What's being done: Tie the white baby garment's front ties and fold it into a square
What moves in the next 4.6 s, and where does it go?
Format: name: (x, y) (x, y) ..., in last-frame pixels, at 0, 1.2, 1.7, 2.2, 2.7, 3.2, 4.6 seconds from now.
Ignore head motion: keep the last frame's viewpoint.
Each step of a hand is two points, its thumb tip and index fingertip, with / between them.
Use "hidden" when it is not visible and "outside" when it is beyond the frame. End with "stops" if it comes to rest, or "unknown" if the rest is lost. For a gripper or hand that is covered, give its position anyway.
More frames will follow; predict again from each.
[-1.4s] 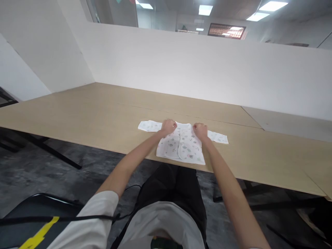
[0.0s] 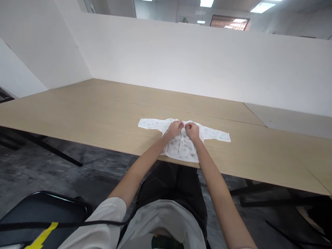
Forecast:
left hand: (183, 125)/(184, 126) (183, 134)/(185, 126) (183, 132)/(185, 125) (184, 131)/(185, 125) (184, 132)/(186, 125) (182, 141)/(184, 136) (183, 140)/(187, 133)
right hand: (187, 127)/(185, 126) (186, 136)/(184, 135) (185, 134)/(184, 134) (184, 133)/(184, 133) (185, 139)/(184, 140) (184, 145)/(184, 143) (182, 142)/(185, 141)

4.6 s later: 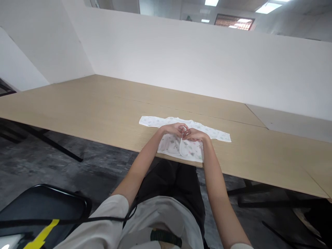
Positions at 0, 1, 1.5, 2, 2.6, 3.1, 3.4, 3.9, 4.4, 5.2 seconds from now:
left hand: (183, 139)/(188, 132) (180, 124)/(182, 127) (185, 126)/(184, 126) (183, 124)/(185, 123) (184, 123)/(185, 123) (181, 123)/(183, 124) (179, 128)/(181, 130) (182, 132)/(184, 132) (182, 130)/(185, 130) (183, 130)/(186, 128)
right hand: (183, 140)/(185, 139) (182, 124)/(186, 126) (186, 126)/(186, 126) unknown

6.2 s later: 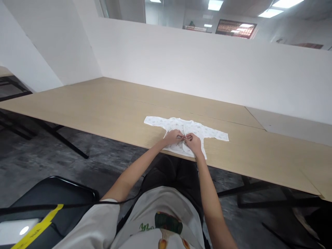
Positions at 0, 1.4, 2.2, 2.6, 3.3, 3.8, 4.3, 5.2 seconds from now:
white patterned baby shirt: (184, 134) (184, 137) (184, 138) (184, 138) (184, 136) (186, 134) (192, 114) (185, 137)
left hand: (184, 139)/(185, 139) (183, 137)/(185, 135) (184, 137)/(185, 134) (184, 137)/(185, 134) (177, 133)/(178, 125) (158, 116)/(157, 115) (154, 104)/(150, 104) (138, 119)/(139, 119)
right hand: (186, 139)/(186, 137) (186, 138)/(185, 136) (186, 138)/(184, 135) (186, 138)/(184, 136) (193, 137)/(190, 137) (225, 129)/(223, 128) (243, 123)/(245, 122) (233, 141)/(234, 141)

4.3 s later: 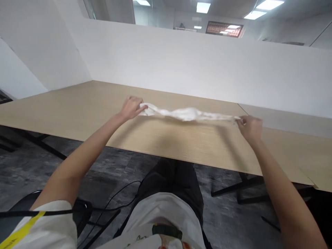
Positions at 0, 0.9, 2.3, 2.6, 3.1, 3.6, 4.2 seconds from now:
white patterned baby shirt: (186, 114) (180, 138) (180, 137) (180, 137) (181, 134) (183, 137) (181, 137)
left hand: (147, 106)/(142, 106) (130, 122)/(132, 122) (139, 130)/(139, 129) (158, 126)/(159, 119) (187, 145)/(194, 140) (179, 149)/(184, 147) (162, 144)/(165, 143)
right hand: (238, 120)/(239, 119) (229, 139)/(230, 139) (142, 172)/(138, 168) (129, 214)/(134, 210) (130, 213)/(136, 206) unknown

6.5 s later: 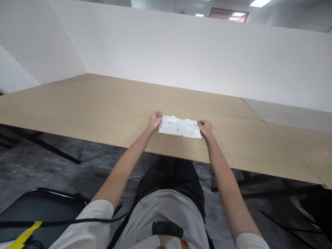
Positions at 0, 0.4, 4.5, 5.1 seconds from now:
left hand: (162, 116)/(162, 113) (166, 121)/(161, 125) (159, 115)/(160, 118) (167, 110)/(166, 109)

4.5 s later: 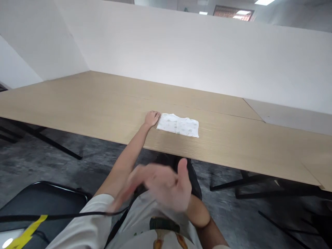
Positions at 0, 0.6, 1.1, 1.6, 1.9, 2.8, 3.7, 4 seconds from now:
white patterned baby shirt: (178, 125) (179, 122) (195, 108) (182, 139) (182, 139) (183, 132) stops
left hand: (159, 113)/(160, 115) (167, 108)/(167, 107) (171, 78)/(169, 78) (159, 120)/(157, 119) (149, 118)/(147, 118) (182, 120)/(184, 119) stops

